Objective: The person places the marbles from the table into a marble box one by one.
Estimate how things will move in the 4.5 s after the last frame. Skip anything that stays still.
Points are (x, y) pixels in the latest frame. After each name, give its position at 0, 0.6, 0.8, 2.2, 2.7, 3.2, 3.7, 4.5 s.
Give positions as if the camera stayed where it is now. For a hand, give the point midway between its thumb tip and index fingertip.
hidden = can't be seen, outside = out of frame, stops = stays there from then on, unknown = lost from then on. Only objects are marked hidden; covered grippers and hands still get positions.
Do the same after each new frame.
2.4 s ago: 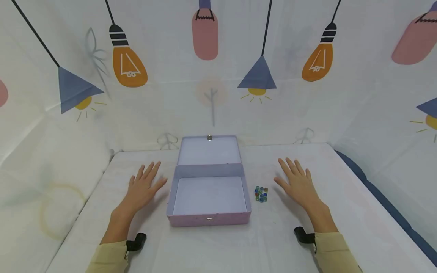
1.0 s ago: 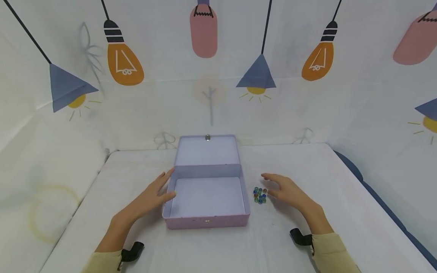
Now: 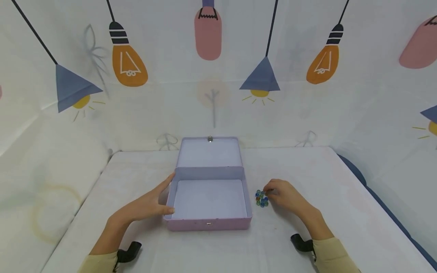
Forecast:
amber glass marble: (266, 193) (266, 192) (265, 192) (266, 169) (250, 171) (238, 178) (230, 184) (224, 189)
right hand: (268, 196) (267, 196) (267, 195) (268, 172) (252, 174) (240, 182) (232, 188) (226, 194)

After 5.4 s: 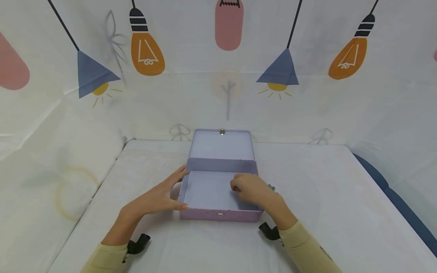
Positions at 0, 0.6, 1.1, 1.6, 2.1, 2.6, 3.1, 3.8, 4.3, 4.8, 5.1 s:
amber glass marble: (234, 190) (234, 192) (235, 193) (237, 193) (194, 187) stops
light blue glass marble: hidden hidden hidden hidden hidden (273, 189) (273, 189) (272, 188) (271, 186) (274, 177) (272, 172)
right hand: (236, 193) (238, 195) (240, 197) (237, 194) (243, 178) (267, 170) (274, 183) (275, 190) (273, 189) (275, 180) (274, 173)

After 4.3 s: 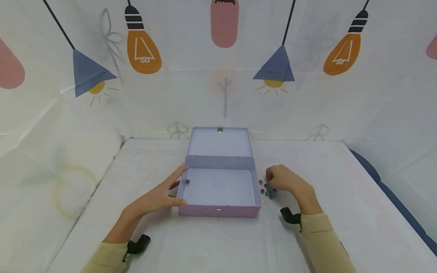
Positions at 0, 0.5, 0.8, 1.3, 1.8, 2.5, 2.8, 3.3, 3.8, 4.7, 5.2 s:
light blue glass marble: (268, 181) (271, 173) (269, 166) (257, 165) (248, 170) (236, 180) (237, 183) (238, 184) (189, 197) stops
right hand: (271, 185) (272, 175) (271, 169) (257, 168) (248, 174) (235, 184) (236, 187) (238, 190) (232, 184) (263, 163) (266, 171)

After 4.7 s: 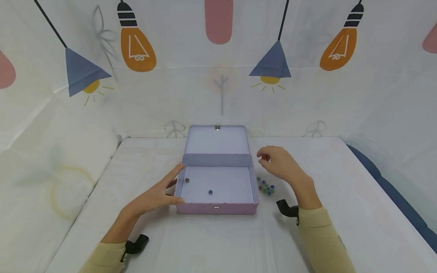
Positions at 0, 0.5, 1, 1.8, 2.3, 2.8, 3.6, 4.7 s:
teal glass marble: (258, 179) (258, 179) (258, 178) (259, 173) (261, 165) (258, 161) (242, 170) (231, 185)
right hand: (261, 160) (263, 169) (259, 178) (262, 175) (263, 167) (260, 163) (244, 174) (235, 189)

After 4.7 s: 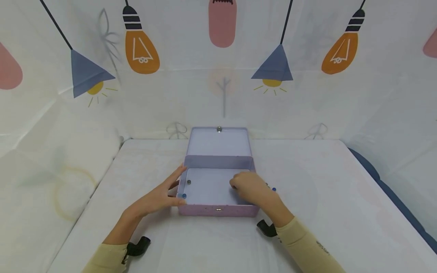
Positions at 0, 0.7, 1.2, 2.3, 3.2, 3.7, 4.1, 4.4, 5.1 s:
teal glass marble: (233, 187) (186, 185) stops
dark blue glass marble: (265, 184) (265, 184) (265, 184) (265, 184) (263, 181) (261, 170) (257, 164) (250, 166) (236, 177)
right hand: (237, 190) (234, 187) (246, 171) (267, 182) (268, 181) (263, 172) (258, 167) (251, 169) (237, 180)

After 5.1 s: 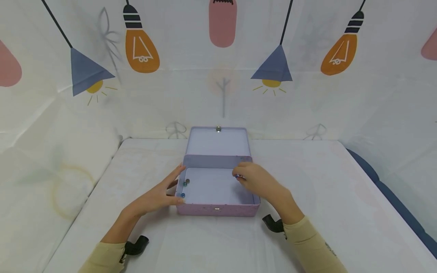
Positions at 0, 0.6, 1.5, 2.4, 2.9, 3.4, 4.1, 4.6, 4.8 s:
dark blue glass marble: (236, 176) (232, 189) (184, 187) stops
green glass marble: (267, 187) (267, 187) (267, 187) (267, 187) (267, 187) (266, 185) (263, 178) (260, 168) (258, 166)
right hand: (236, 180) (236, 193) (234, 190) (253, 168) (269, 180) (269, 189) (268, 180) (262, 170) (260, 168)

